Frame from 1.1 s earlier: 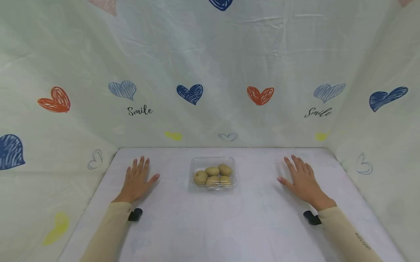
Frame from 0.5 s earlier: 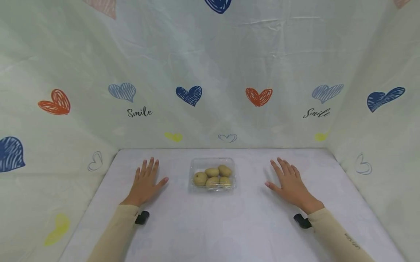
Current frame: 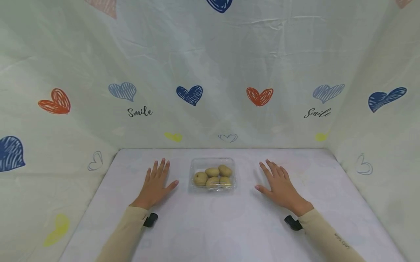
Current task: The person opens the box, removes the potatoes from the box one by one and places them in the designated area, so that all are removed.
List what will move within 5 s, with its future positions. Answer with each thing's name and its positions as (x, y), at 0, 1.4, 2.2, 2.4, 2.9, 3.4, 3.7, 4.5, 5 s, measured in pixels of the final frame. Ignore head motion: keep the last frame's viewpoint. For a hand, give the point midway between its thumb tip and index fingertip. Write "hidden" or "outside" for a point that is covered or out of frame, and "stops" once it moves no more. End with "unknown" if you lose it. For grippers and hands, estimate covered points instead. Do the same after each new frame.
left hand: (169, 173) (190, 181) (192, 181) unknown
right hand: (258, 176) (232, 182) (227, 181) (227, 181) (227, 180) (225, 179) stops

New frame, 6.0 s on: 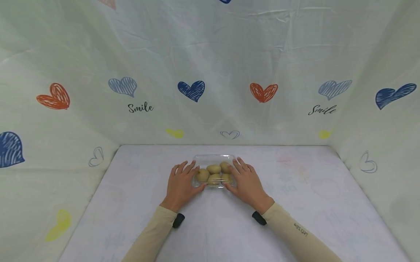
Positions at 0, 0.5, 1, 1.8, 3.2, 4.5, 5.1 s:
left hand: (200, 178) (200, 177) (200, 178) (199, 179) (195, 178) (195, 168) (193, 159)
right hand: (225, 177) (225, 176) (225, 176) (226, 177) (227, 178) (232, 168) (235, 158)

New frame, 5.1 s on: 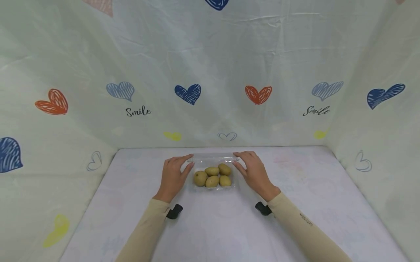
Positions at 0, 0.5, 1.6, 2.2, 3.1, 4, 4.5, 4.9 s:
left hand: (191, 161) (190, 155) (189, 152) (187, 161) (187, 173) stops
right hand: (232, 159) (232, 153) (233, 150) (233, 148) (232, 147) (233, 147) (234, 153) (228, 162)

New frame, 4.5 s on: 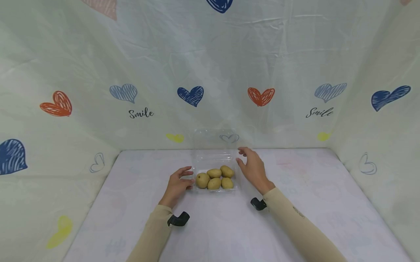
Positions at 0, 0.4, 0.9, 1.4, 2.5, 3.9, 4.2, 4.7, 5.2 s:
small yellow potato: (227, 183) (227, 183) (227, 183) (227, 183) (227, 183) (225, 182) (225, 179) (229, 176) (243, 171)
right hand: (236, 154) (231, 163) (225, 173) (223, 182) (223, 186) (220, 183) (221, 182) (227, 179) (240, 174)

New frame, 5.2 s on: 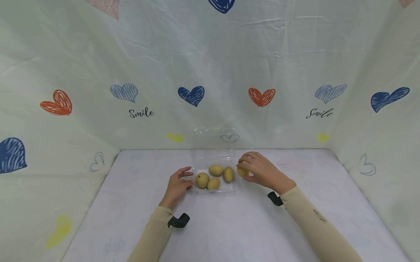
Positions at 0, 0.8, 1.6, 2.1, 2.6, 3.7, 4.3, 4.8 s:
small yellow potato: (243, 171) (261, 169) (268, 168) (267, 169) (267, 169) hidden hidden (266, 169)
right hand: (240, 175) (258, 171) (265, 171) (265, 171) (264, 172) (251, 168) (237, 170) (227, 174)

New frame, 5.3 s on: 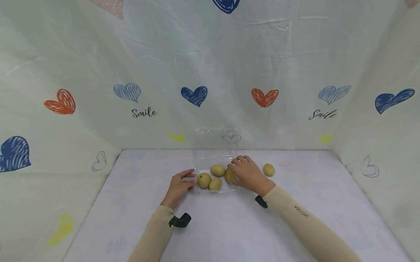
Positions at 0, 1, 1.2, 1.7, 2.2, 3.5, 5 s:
oval yellow potato: (230, 175) (230, 176) (229, 177) (229, 177) (229, 175) (247, 171) (280, 172)
right hand: (229, 176) (229, 177) (229, 178) (229, 178) (227, 178) (245, 174) (280, 174)

